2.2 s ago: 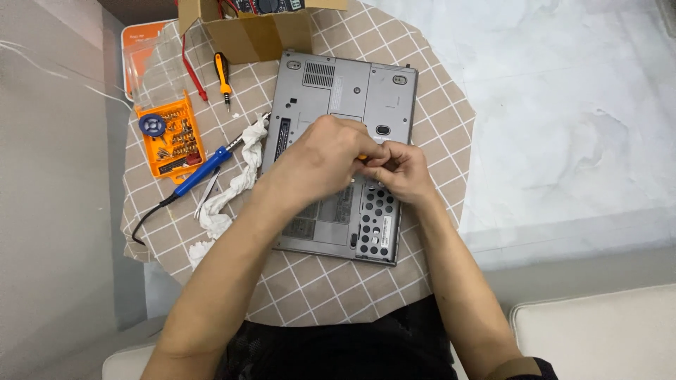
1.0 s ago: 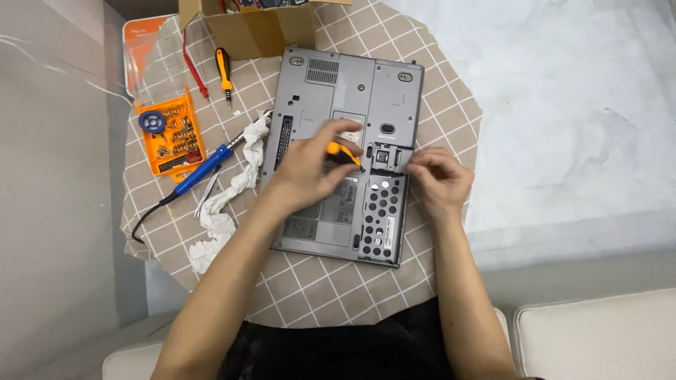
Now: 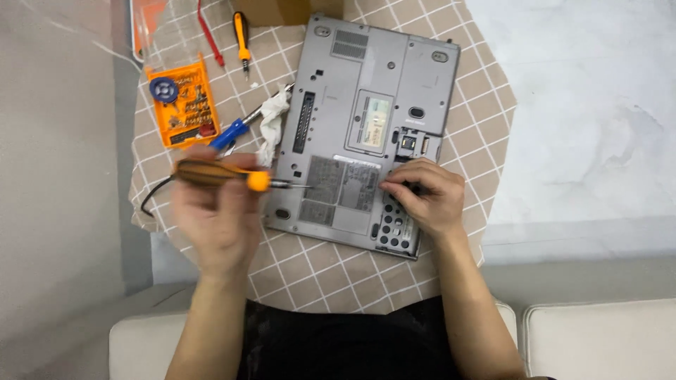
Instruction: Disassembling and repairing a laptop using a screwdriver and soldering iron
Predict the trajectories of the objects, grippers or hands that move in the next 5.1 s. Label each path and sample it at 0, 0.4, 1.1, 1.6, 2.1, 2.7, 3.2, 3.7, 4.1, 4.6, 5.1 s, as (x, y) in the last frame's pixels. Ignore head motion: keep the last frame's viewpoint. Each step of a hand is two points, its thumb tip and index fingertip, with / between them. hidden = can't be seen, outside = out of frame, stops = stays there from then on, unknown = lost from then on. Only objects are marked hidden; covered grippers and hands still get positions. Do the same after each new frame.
orange and black screwdriver with ribbed grip: (237, 177) (169, 232) (223, 239) (231, 244) (244, 237) (239, 240) (203, 232) (209, 246) (215, 241) stops
left hand: (236, 184)/(206, 152) (162, 232)/(145, 217) (227, 241)/(205, 213) (245, 243)/(222, 220) (263, 244)/(245, 218) (249, 251)/(245, 237) (214, 234)/(193, 221) (208, 245)/(194, 236) (217, 238)/(200, 232) stops
right hand: (384, 182)/(390, 183) (309, 249)/(316, 247) (329, 256)/(334, 256) (327, 255)/(332, 253) (325, 259)/(331, 257) (280, 269)/(288, 265) (284, 261)/(287, 257) (266, 243)/(271, 239) (275, 248)/(273, 231) (279, 236)/(277, 229) (274, 235)/(272, 234)

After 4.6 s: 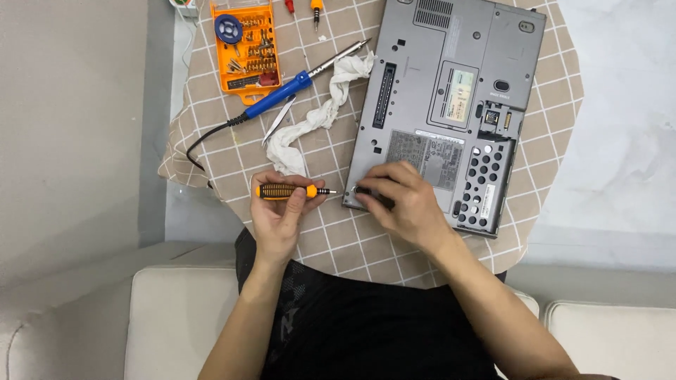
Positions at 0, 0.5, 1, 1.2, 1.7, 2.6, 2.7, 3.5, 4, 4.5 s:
orange and black screwdriver with ribbed grip: (295, 191) (296, 193) (299, 199) (301, 201) (308, 194) (303, 201) (302, 201) (275, 191) (267, 188) (269, 188)
tiny silver screw: hidden (345, 195) (344, 196) (344, 195) (344, 193) (336, 209) (336, 209) (344, 199) stops
left hand: (301, 189)/(281, 181) (300, 190)/(282, 182) (309, 194)/(287, 188) (315, 196)/(291, 190) (327, 194)/(303, 185) (319, 203)/(300, 190) (321, 205)/(302, 192) (279, 189)/(262, 179) (263, 183)/(250, 172) (266, 183)/(253, 172)
right hand: (359, 195)/(358, 188) (350, 194)/(351, 193) (350, 202)/(348, 198) (349, 204)/(348, 198) (348, 207)/(348, 199) (349, 208)/(343, 188) (348, 208)/(342, 188) (333, 204)/(335, 201) (357, 192)/(357, 183) (352, 194)/(353, 193)

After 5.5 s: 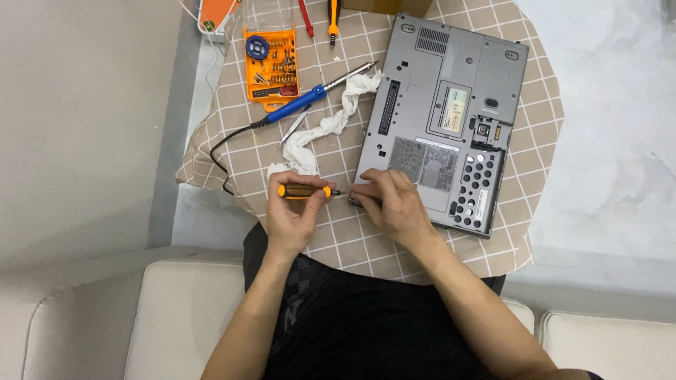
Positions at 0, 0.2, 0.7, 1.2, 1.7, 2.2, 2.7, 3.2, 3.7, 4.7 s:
orange and black screwdriver with ribbed grip: (309, 192) (316, 192) (319, 192) (316, 186) (314, 187) (318, 187) (343, 175) (338, 173) (347, 178) (351, 168)
left hand: (321, 190)/(297, 180) (335, 190)/(312, 182) (337, 189)/(315, 182) (326, 182)/(307, 174) (324, 184)/(304, 176) (335, 184)/(312, 176) (353, 190)/(348, 170) (359, 181)/(343, 159) (359, 193)/(366, 177) (361, 184)/(362, 157)
right hand: (358, 191)/(361, 176) (359, 192)/(362, 175) (364, 197)/(362, 177) (354, 207)/(355, 195) (353, 206)/(356, 195) (354, 206)/(357, 196) (363, 195)/(360, 156) (352, 189)/(343, 173) (352, 192)/(343, 178) (352, 186)/(343, 160)

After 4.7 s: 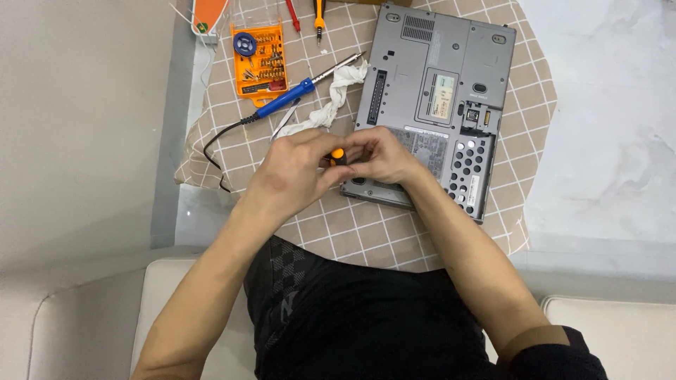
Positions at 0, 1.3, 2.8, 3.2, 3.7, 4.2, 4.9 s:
orange and black screwdriver with ribbed grip: (339, 158) (312, 165) (324, 170) (327, 174) (316, 170) (311, 178) (289, 163)
tiny silver screw: hidden (343, 180) (345, 183) (343, 181) (340, 179) (339, 185) (324, 177)
left hand: (347, 173)/(347, 145) (316, 166)/(302, 145) (329, 173)/(319, 150) (336, 181)/(332, 161) (324, 175)/(317, 154) (320, 181)/(311, 160) (286, 158)/(272, 144)
right hand: (343, 178)/(333, 152) (349, 181)/(346, 177) (348, 184)/(350, 180) (346, 192)/(347, 180) (347, 185)/(345, 179) (345, 186)/(345, 181) (343, 195)/(345, 180)

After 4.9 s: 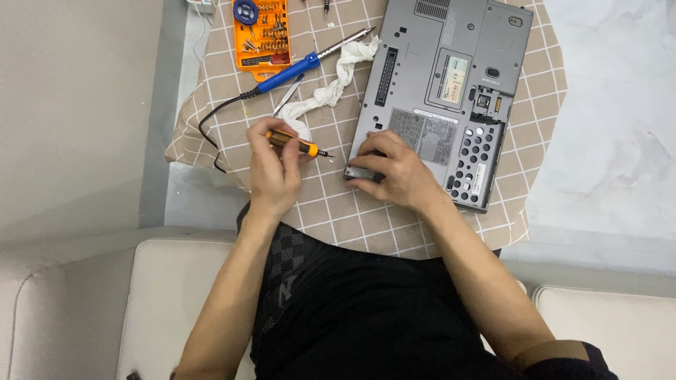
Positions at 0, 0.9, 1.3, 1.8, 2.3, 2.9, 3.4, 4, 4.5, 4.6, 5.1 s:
orange and black screwdriver with ribbed grip: (297, 144) (275, 148) (304, 151) (306, 155) (309, 156) stops
tiny silver screw: (332, 160) (342, 161) (347, 161) (348, 166) stops
left hand: (294, 138)/(279, 121) (288, 144)/(245, 123) (307, 150)/(295, 142) (307, 151)/(298, 142) (315, 154)/(303, 144) (316, 154)/(302, 144) (311, 154)/(301, 146) (317, 155)/(303, 147) stops
right hand: (350, 180)/(354, 164) (356, 162)/(360, 158) (353, 167)/(356, 164) (353, 170)/(356, 168) (352, 170)/(355, 166) (351, 180)/(354, 174) stops

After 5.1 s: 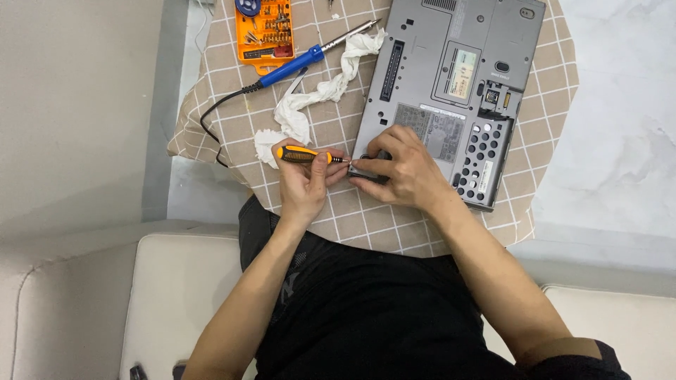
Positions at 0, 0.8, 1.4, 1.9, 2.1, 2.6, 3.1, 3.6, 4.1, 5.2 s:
orange and black screwdriver with ribbed grip: (311, 155) (311, 156) (328, 143) (338, 146) (331, 141) (340, 141) (343, 132) (356, 137) (370, 140) (362, 138)
left hand: (319, 153)/(304, 143) (320, 152)/(304, 143) (349, 151)/(325, 132) (356, 160)/(331, 131) (364, 163)/(341, 134) (366, 155)/(355, 120) (360, 159)/(359, 119) (361, 155)/(355, 135) (361, 182)/(355, 155) (367, 151)/(360, 138)
right hand: (352, 177)/(358, 166) (353, 175)/(358, 166) (362, 134)/(349, 115) (347, 137)/(331, 143) (348, 143)/(337, 143) (354, 144)/(349, 137) (354, 141)/(348, 137) (356, 135)/(354, 128) (355, 141)/(370, 133) (363, 140)/(348, 126)

